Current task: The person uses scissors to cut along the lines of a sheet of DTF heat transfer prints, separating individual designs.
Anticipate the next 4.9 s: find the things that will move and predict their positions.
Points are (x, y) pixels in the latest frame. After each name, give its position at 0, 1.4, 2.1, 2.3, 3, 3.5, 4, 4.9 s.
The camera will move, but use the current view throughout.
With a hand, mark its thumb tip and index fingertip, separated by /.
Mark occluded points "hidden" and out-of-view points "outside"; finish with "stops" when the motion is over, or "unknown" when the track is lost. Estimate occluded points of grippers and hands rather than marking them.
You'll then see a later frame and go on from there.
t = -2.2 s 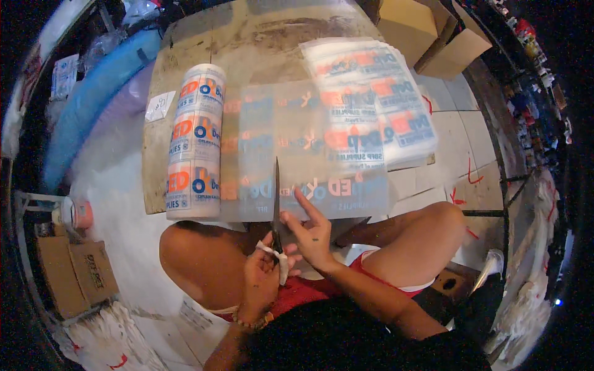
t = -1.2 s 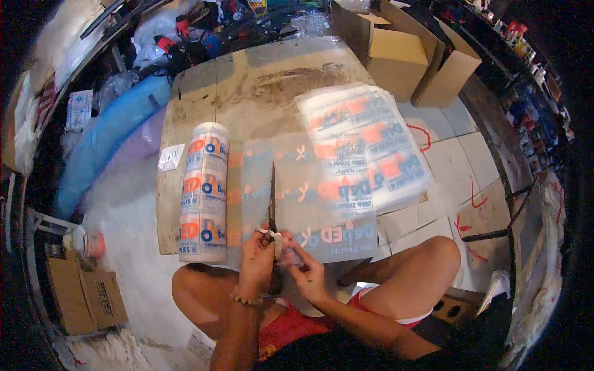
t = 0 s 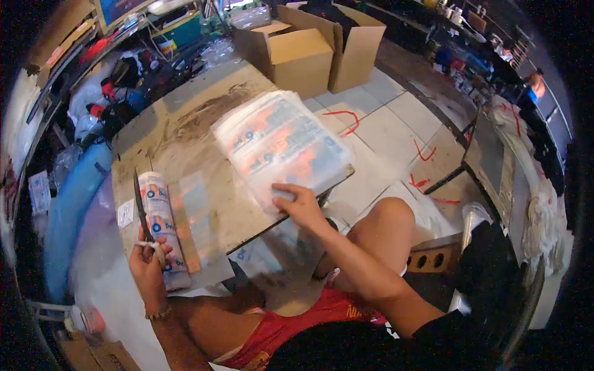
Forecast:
large black scissors with wrapped handle: (145, 227) (117, 258) (231, 332) (259, 332) (256, 313) (245, 296) (236, 280) (221, 248)
roll of printed transfer film: (162, 227) (150, 239) (159, 235) stops
printed transfer film piece: hidden (242, 205) (258, 210) (258, 207) (253, 209) stops
left hand: (157, 244)/(149, 229) (137, 274)/(113, 260) (238, 343)/(229, 327) (268, 348)/(259, 333) (273, 333)/(253, 314) (258, 316)/(245, 300) (252, 299)/(236, 283) (234, 265)/(230, 254)
right hand: (276, 199)/(274, 186) (259, 212)/(252, 192) (280, 270)/(284, 242) (246, 275)/(247, 252) (238, 270)/(241, 249) (239, 271)/(241, 248) (242, 274)/(243, 252) (248, 276)/(243, 254)

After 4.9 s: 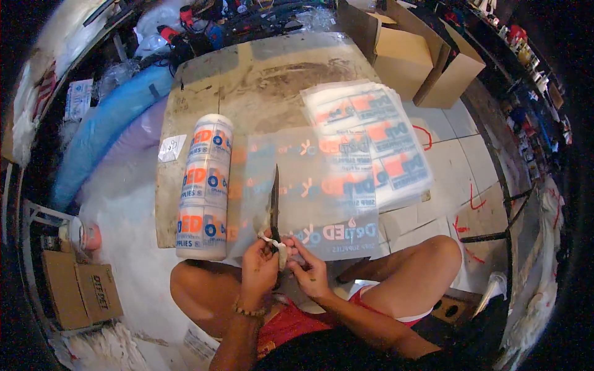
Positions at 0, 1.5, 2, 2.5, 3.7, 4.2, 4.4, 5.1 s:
large black scissors with wrapped handle: (275, 224) (263, 163) (191, 183) (198, 177) (177, 257) (282, 311) (282, 299) (281, 282)
printed transfer film piece: (328, 193) (337, 186) (380, 149) (370, 147) stops
left hand: (283, 248)/(282, 234) (274, 184)/(267, 172) (213, 221)/(187, 185) (203, 212)/(180, 172) (202, 282)/(182, 264) (294, 337)/(282, 312) (295, 325)/(282, 301) (293, 308)/(279, 284)
right hand: (290, 262)/(294, 238) (308, 244)/(310, 227) (369, 184)/(370, 172) (254, 232)/(267, 206) (351, 255)/(370, 229) (287, 250)/(294, 231) stops

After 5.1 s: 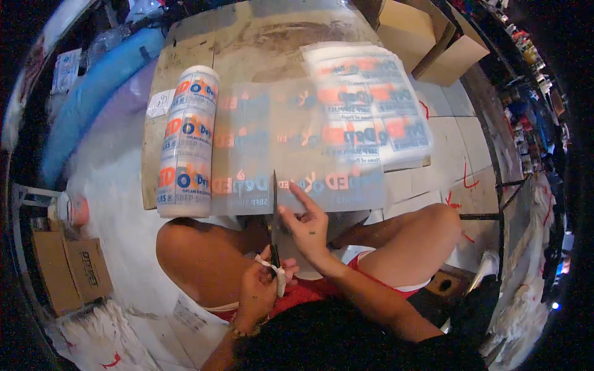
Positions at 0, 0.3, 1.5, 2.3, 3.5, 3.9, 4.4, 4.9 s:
large black scissors with wrapped handle: (275, 243) (274, 219) (271, 144) (218, 106) (154, 140) (152, 155) (244, 268) (272, 266)
roll of printed transfer film: (188, 141) (188, 141) (188, 141) (188, 141) (159, 134) (189, 141) stops
printed transfer film piece: (330, 147) (329, 144) (325, 142) (371, 114) (372, 107) stops
printed transfer film piece: hidden hidden hidden hidden (231, 133) (334, 135) (330, 150) (326, 148)
left hand: (288, 272)/(273, 245) (287, 249)/(272, 222) (285, 167)/(282, 160) (223, 132)/(217, 113) (164, 172)/(143, 140) (169, 186)/(145, 161) (251, 293)/(239, 277) (283, 292)/(273, 268)
right hand: (282, 208)/(293, 184) (285, 211)/(292, 186) (280, 216)/(286, 192) (343, 159)/(344, 146) (248, 165)/(246, 136) (374, 169)/(374, 144) (296, 226)/(311, 191) (278, 208)/(284, 189)

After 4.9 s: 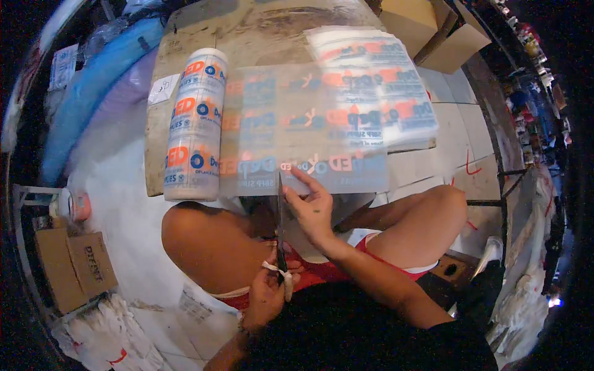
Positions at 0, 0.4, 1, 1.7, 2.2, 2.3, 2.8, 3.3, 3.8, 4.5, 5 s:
large black scissors with wrapped handle: (281, 249) (279, 246) (279, 208) (274, 165) (274, 137) (274, 131) (279, 117) (277, 90) (236, 84) (182, 102) (154, 122)
roll of printed transfer film: (197, 124) (197, 124) (197, 124) (197, 124) (197, 124) (197, 124) (197, 124) (197, 124) (197, 124) (204, 117) (180, 128)
printed transfer film piece: (334, 128) (332, 128) (333, 126) (331, 127) (329, 128) (330, 127) (331, 129) (331, 133) (380, 94) (377, 89) (377, 89)
left hand: (293, 275)/(282, 251) (291, 272)/(279, 247) (290, 236)/(278, 211) (280, 193)/(280, 179) (282, 159)/(286, 156) (284, 156)/(285, 153) (292, 139)/(288, 137) (286, 105)/(286, 106) (247, 116)/(236, 96) (189, 150)/(159, 104) (167, 163)/(142, 130)
right hand: (287, 188)/(293, 169) (287, 189)/(295, 169) (289, 193)/(295, 172) (293, 200)/(293, 175) (287, 198)/(289, 179) (287, 197)/(289, 177) (286, 197)/(289, 177) (285, 198)/(288, 176) (356, 136)/(354, 125) (256, 158)/(267, 134) (315, 121)/(308, 90)

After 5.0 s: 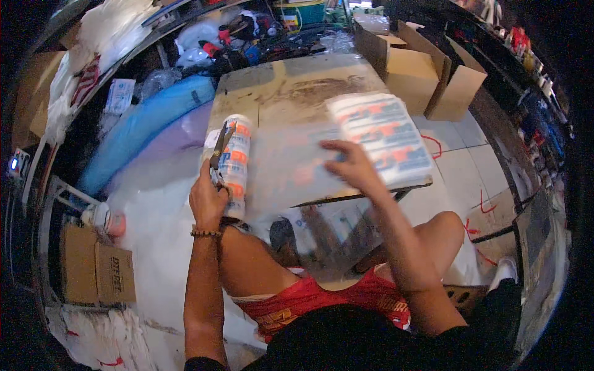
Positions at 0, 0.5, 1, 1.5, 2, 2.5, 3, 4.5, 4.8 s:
large black scissors with wrapped handle: (216, 158) (221, 194) (306, 277) (306, 267) (306, 252) (307, 228) (307, 210) (308, 182) (308, 173)
roll of printed transfer film: (233, 167) (249, 164) stops
printed transfer film piece: (306, 165) (350, 172) stops
left hand: (221, 188)/(207, 161) (242, 217)/(223, 197) (301, 293)/(306, 281) (309, 285)/(305, 270) (313, 271)/(304, 253) (312, 247)/(305, 233) (314, 229)/(310, 217) (317, 197)/(317, 196) (317, 189)/(317, 189)
right hand: (328, 165)/(323, 144) (387, 209)/(398, 194) (315, 222)/(323, 206) (314, 220)/(320, 207) (314, 218)/(321, 203) (315, 223)/(320, 207) (317, 228)/(318, 209) (313, 230)/(319, 218) (312, 229)/(318, 214)

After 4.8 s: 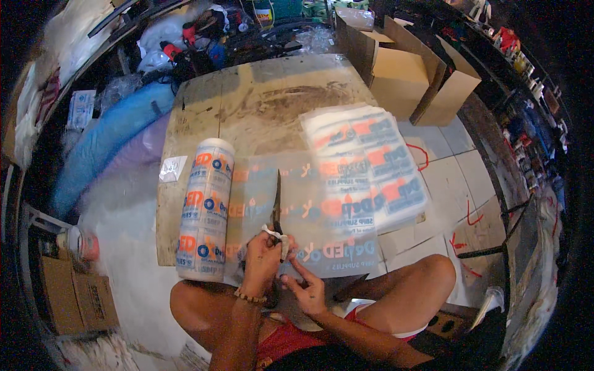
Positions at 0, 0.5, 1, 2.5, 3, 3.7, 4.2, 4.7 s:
large black scissors with wrapped handle: (277, 219) (276, 200) (276, 183) (227, 201) (177, 209) (158, 235) (271, 336) (273, 319)
printed transfer film piece: (328, 213) (327, 215) (328, 213) (367, 176) (368, 169) stops
left hand: (289, 239)/(289, 238) (286, 218)/(288, 218) (282, 198)/(284, 197) (237, 236)/(226, 204) (189, 238)/(165, 209) (176, 255)/(151, 234) (267, 348)/(273, 337) (278, 338)/(272, 319)
right hand: (285, 279)/(291, 259) (284, 279)/(290, 258) (285, 277)/(290, 256) (350, 211)/(361, 195) (249, 246)/(257, 219) (373, 241)/(386, 221) (280, 278)/(289, 255) (278, 274)/(288, 252)

